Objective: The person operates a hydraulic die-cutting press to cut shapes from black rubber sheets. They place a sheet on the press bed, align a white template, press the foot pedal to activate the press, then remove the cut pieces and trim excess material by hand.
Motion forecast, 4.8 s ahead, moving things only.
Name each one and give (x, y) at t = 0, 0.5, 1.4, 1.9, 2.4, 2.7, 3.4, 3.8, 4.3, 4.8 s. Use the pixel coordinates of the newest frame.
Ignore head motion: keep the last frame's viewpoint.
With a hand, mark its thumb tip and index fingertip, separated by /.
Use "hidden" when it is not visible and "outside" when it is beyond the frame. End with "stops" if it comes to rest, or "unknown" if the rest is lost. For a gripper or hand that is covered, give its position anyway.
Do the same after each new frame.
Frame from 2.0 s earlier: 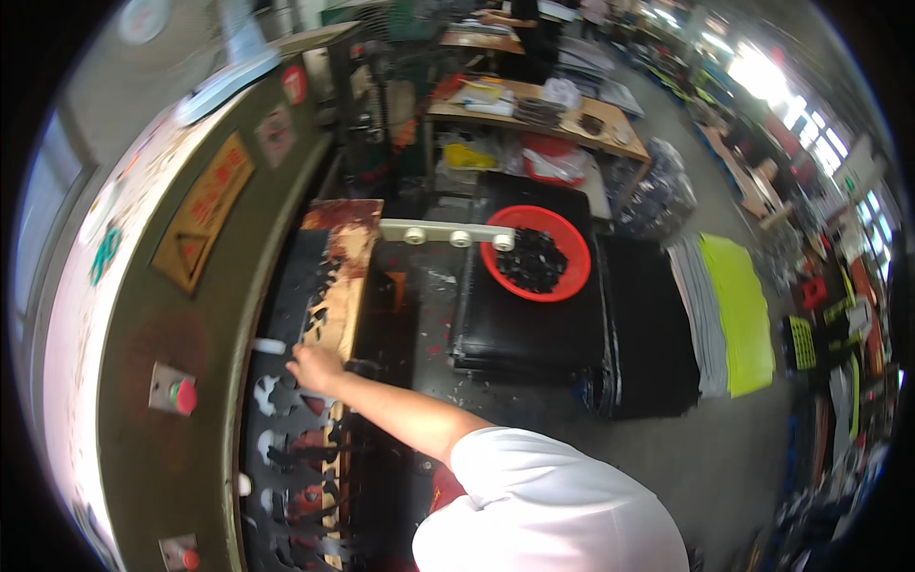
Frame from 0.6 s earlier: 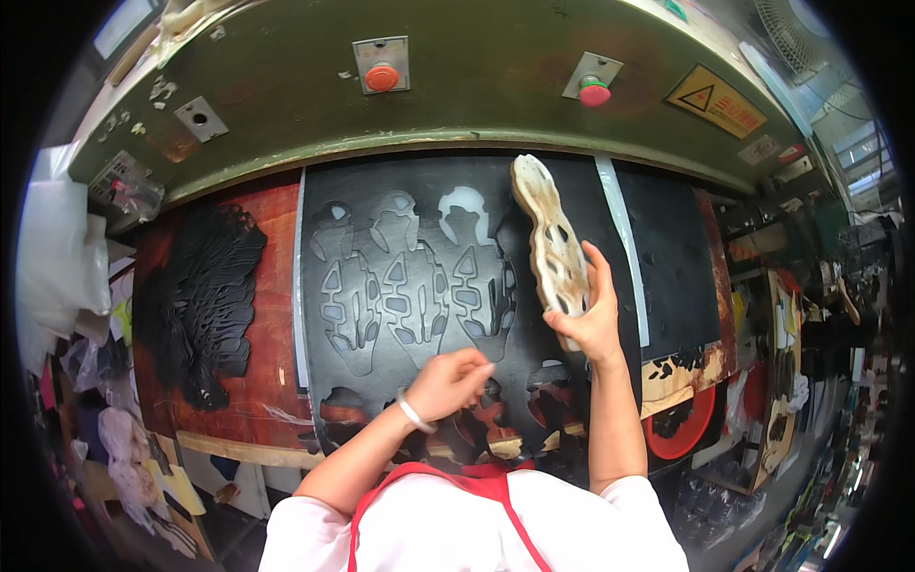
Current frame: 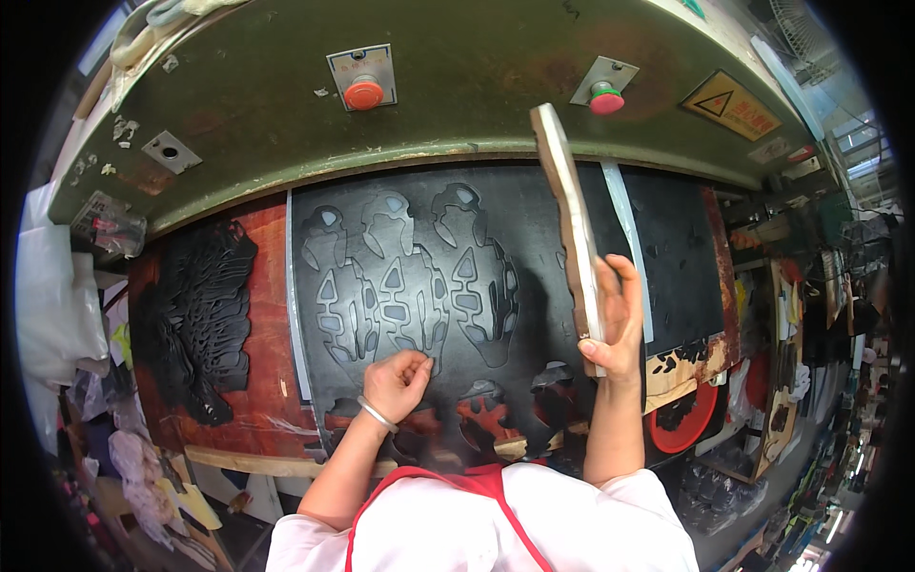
white sole-shaped cutting die: (569, 236) (626, 285) (538, 205) (527, 190) (527, 190) (527, 190) (527, 190) (527, 190) (520, 279) (570, 264)
black rubber sheet: (457, 293) (457, 293) (449, 275) (424, 275) (447, 239) (456, 261) (454, 297) (445, 294) (453, 286) (453, 286)
sliding wooden press board: (436, 312) (436, 312) (439, 292) (430, 282) (443, 259) (449, 275) (459, 307) stops
left hand: (427, 361)/(423, 364) (555, 292)/(550, 270) (302, 358)/(296, 351) (291, 280)/(289, 288) (292, 291)/(295, 299) (297, 345)/(299, 357) (298, 433)/(300, 433) (290, 433)/(293, 433) (298, 406)/(282, 393) (570, 338)/(566, 349)
right hand: (582, 345)/(608, 254) (612, 367)/(650, 311) (535, 213)/(596, 162) (568, 118)/(647, 105) (615, 227)/(619, 242) (625, 271)/(641, 268) (645, 347)/(630, 352) (640, 322)/(610, 325) (528, 373)/(555, 303) (602, 321)/(607, 266)

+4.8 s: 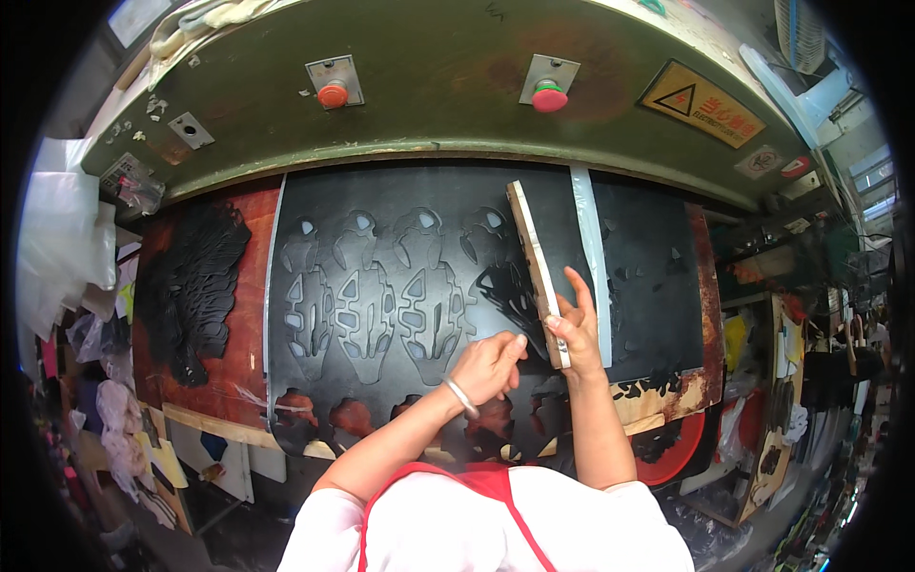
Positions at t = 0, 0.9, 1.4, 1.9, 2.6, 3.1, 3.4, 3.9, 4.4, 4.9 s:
white sole-shaped cutting die: (538, 272) (546, 253) (542, 226) (542, 226) (542, 226) (549, 265) (590, 302) (664, 354) (664, 368) (664, 368)
black rubber sheet: (429, 293) (429, 293) (427, 263) (420, 251) (429, 261) (434, 293) (434, 293) (434, 293) (464, 309) (451, 318)
sliding wooden press board: (429, 307) (429, 307) (429, 286) (425, 275) (435, 276) (439, 305) stops
bunch of black rubber cutouts: hidden hidden hidden hidden hidden hidden hidden hidden (510, 249) (274, 101)
left hand: (517, 336)/(517, 350) (281, 335)/(280, 329) (275, 298)/(273, 302) (272, 241)/(267, 244) (248, 322)/(255, 329) (405, 346)/(405, 321) (599, 375)/(583, 409) (557, 421)/(562, 404) (497, 194)/(500, 208) (252, 83)/(274, 69)
right hand: (549, 319)/(566, 269) (541, 309)/(590, 268) (553, 135)/(613, 118) (541, 173)/(607, 139) (590, 299)/(606, 291) (547, 332)/(582, 267) (609, 348)/(615, 303) (630, 391)/(672, 367) (582, 388)/(588, 387) (589, 394)/(605, 384)

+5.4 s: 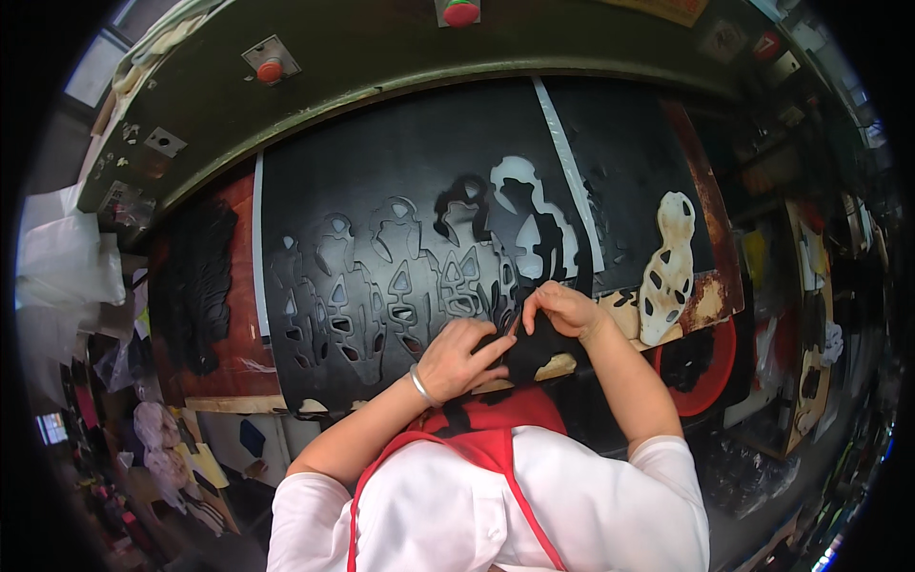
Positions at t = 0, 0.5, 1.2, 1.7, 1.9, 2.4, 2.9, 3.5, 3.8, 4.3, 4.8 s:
black rubber sheet: (415, 243) (437, 212) (437, 212) (471, 238) (474, 243) (466, 233) (387, 253) (403, 246) (394, 256) (374, 245) (351, 253)
bunch of black rubber cutouts: (479, 293) (458, 265) (472, 250) (385, 242) (340, 239) (401, 302) (361, 249) (355, 241) (201, 126) (338, 288) (318, 268)
left hand: (499, 361)/(504, 336) (437, 245)/(451, 238) (452, 210)/(458, 216) unknown
right hand: (534, 295)/(530, 331) (470, 304)/(495, 300) (489, 263)/(496, 272) (433, 293)/(452, 289) (427, 314)/(429, 317) (439, 300)/(441, 320) (444, 333)/(467, 328) (450, 284)/(456, 302) (455, 308)/(467, 317) (417, 363)/(418, 360) (397, 310)/(406, 308)

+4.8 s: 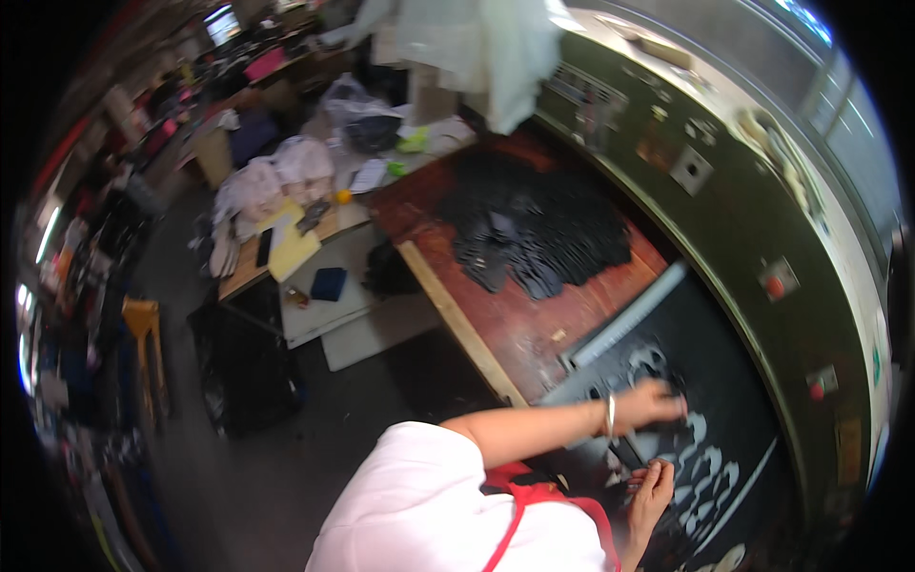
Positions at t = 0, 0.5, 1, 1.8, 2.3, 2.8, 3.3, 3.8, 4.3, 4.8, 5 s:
black rubber sheet: (679, 415) (652, 391) (680, 425) (675, 432) (679, 428) (685, 433) (670, 416) (679, 407) (683, 406) (690, 436) (701, 448)
bunch of black rubber cutouts: (661, 393) (673, 417) (657, 411) (684, 288) (609, 372) (633, 369) (579, 160) (501, 176) (501, 230) hidden hidden
left hand: (677, 405)/(679, 408) (687, 424)/(683, 426) (673, 382)/(669, 389) (686, 348)/(701, 346) (614, 363)/(613, 367) (639, 380)/(642, 385) (613, 69)/(619, 86) (525, 128)/(529, 116) (490, 249)/(505, 231) (561, 350)/(562, 333) (556, 336)/(552, 321)
right hand: (654, 467)/(647, 466) (658, 427)/(654, 425) (656, 441)/(644, 449) (613, 441)/(592, 463) (605, 442)/(593, 461) (632, 403)/(617, 412) (618, 435)/(618, 447) (661, 473)/(653, 482) (665, 489)/(659, 496) (678, 523)/(686, 534) (681, 531)/(684, 541)

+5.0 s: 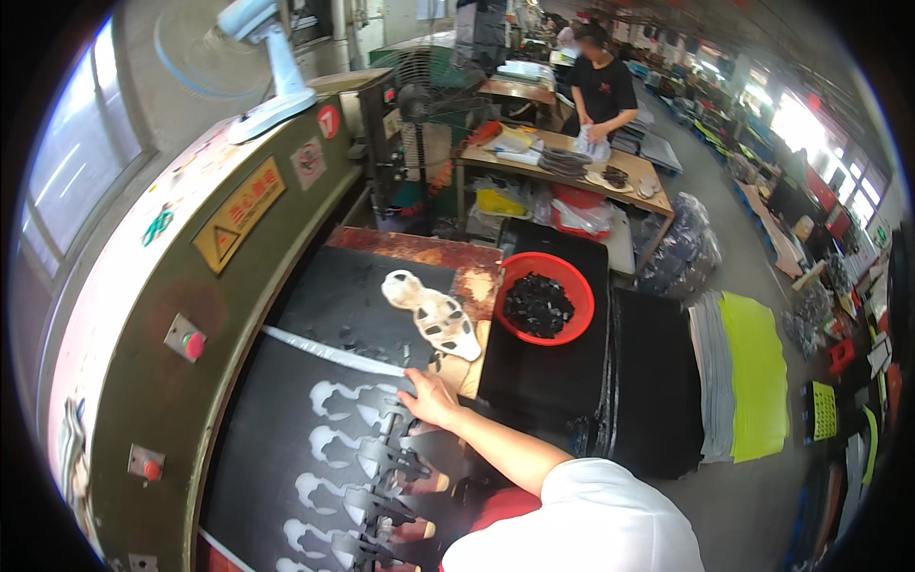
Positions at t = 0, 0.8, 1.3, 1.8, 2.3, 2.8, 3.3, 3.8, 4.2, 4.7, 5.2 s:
white sole-shaped cutting die: (433, 315) (433, 315) (421, 316) (414, 310) (410, 323) (403, 322) (376, 347) (284, 515) (269, 503) (269, 503) (260, 515)
black rubber sheet: (315, 450) (327, 418) (329, 416) (329, 416) (329, 416) (329, 416) (310, 489) (291, 502) (278, 496) (260, 470) (270, 462)
sliding wooden press board: (343, 415) (343, 415) (343, 415) (343, 415) (343, 415) (343, 415) (343, 415) (343, 415) (292, 523) (273, 496) (279, 492)
left hand: outside outside outside outside outside outside outside outside (275, 566)/(261, 563) (266, 563)/outside (257, 565)/(268, 571)
right hand: (400, 394)/(408, 374) (422, 375)/(425, 368) (441, 369)/(435, 322) (443, 314)/(419, 306) (445, 310)/(406, 326) (436, 310)/(413, 312) (394, 380)/(367, 360) (309, 563)/(274, 540) (261, 507)/(239, 468) (196, 345)/(210, 294) (307, 332)/(323, 327)

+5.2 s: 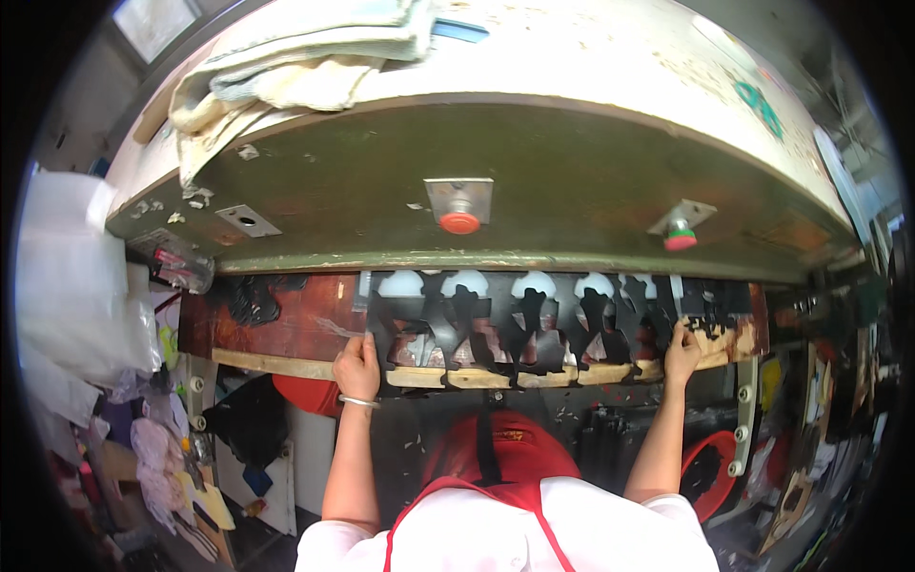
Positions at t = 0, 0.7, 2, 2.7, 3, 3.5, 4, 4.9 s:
white sole-shaped cutting die: (426, 295) (395, 290) (498, 335) (484, 283) (484, 283) (484, 283) (490, 332) (557, 337)
black rubber sheet: (522, 317) (542, 352) (542, 352) (516, 322) (515, 320) (534, 342) (521, 400) (521, 400)
sliding wooden press board: (479, 326) (597, 337) (597, 337) (498, 333) (504, 334) (507, 346) (487, 399) (487, 399)
left hand: (368, 335)/(366, 345) (350, 336)/(344, 322) (386, 394)/(383, 378) (370, 343)/(368, 354) (362, 333)/(360, 340) (362, 377)/(362, 387) (413, 402)/(404, 371) (359, 424)/(349, 401)
right hand: (678, 315)/(680, 322) (422, 344)/(453, 283) (488, 415)/(512, 365) (643, 217)/(709, 224) (655, 269)/(699, 265) (670, 347)/(671, 351) (476, 408)/(510, 351) (542, 409)/(585, 362)

